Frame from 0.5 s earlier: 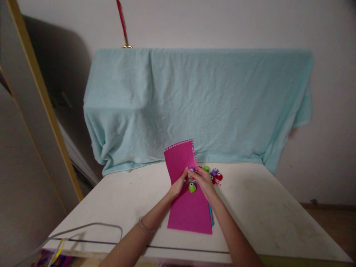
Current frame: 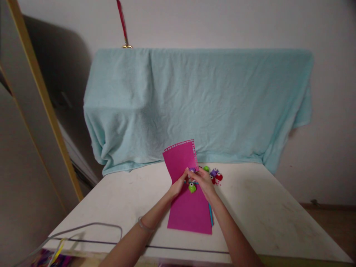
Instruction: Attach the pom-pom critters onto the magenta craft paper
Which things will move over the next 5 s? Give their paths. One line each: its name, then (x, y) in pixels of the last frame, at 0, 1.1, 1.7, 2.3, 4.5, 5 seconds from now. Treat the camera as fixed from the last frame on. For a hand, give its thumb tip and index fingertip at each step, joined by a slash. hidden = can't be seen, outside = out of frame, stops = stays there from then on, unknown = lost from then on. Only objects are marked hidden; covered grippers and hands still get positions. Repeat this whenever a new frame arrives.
small purple craft punch: (192, 171) (193, 171) (193, 171) (194, 172) (201, 167) (194, 168)
right hand: (189, 171)/(189, 169) (191, 170)/(189, 170) (190, 171)/(190, 171) (191, 170)/(191, 172) (204, 163)/(202, 163) (192, 170)/(192, 166)

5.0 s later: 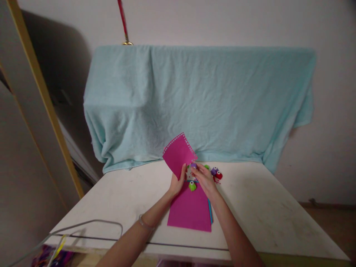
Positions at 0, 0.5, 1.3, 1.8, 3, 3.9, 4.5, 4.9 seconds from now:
magenta paper sheet with punched edges: (179, 155) (179, 155) (182, 155) (182, 154) (185, 156) (187, 156) stops

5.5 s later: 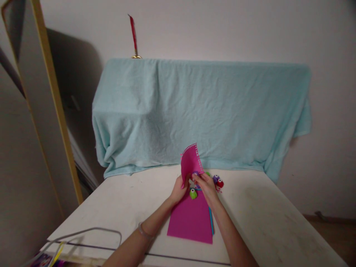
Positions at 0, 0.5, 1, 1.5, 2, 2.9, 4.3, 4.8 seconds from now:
right hand: (194, 175)/(193, 173) (194, 175)/(193, 173) (195, 175)/(194, 174) (196, 175)/(195, 175) (193, 176)/(193, 175) (201, 170)/(197, 175) unknown

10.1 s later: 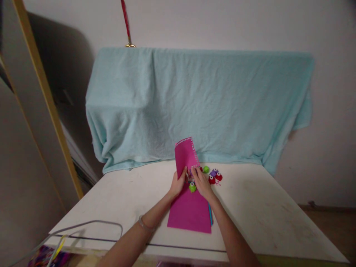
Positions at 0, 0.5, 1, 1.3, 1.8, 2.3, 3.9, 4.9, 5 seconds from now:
small purple craft punch: hidden hidden (200, 172) (201, 171) (199, 168) (201, 166) (194, 168) stops
right hand: (194, 174)/(189, 169) (191, 172)/(189, 173) (195, 168)/(196, 171) (196, 168)/(197, 170) (201, 165)/(200, 165) (204, 163)/(201, 164) (193, 169)/(192, 168) stops

